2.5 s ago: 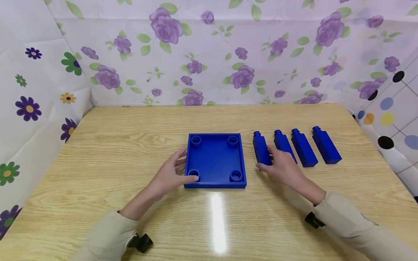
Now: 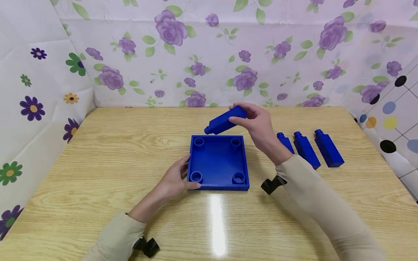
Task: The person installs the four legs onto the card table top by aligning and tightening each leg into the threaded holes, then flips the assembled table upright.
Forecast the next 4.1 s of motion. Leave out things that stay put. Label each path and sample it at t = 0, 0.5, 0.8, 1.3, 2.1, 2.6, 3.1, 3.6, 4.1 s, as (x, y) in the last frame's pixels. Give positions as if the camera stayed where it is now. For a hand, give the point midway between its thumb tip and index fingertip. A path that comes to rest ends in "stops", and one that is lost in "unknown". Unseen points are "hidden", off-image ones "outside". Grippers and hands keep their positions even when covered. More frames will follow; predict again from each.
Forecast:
blue table leg: (226, 121) (209, 122) (203, 124) (199, 127) stops
right hand: (228, 111) (203, 111) (194, 114) (189, 118) (193, 119) stops

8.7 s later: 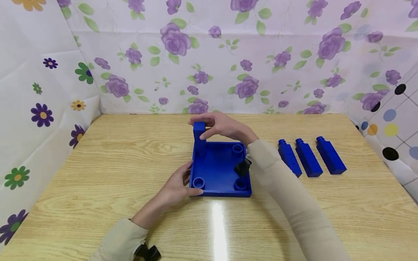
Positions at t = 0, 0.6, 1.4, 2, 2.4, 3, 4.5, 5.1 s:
right hand: (193, 128) (193, 130) (194, 130) (191, 126) (195, 127) (194, 128) (224, 126) (278, 148)

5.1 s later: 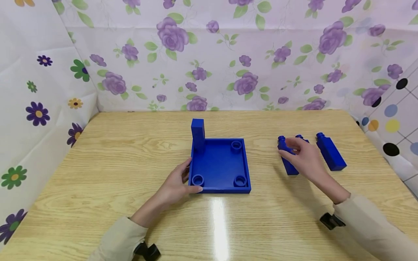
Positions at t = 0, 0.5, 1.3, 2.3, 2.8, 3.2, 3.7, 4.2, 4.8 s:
blue table leg: (288, 156) (289, 156) (281, 159) (275, 138) (267, 133) (252, 130) (241, 132) stops
right hand: (277, 145) (285, 156) (279, 165) (283, 134) (270, 124) (251, 120) (235, 124) (231, 126) (232, 123)

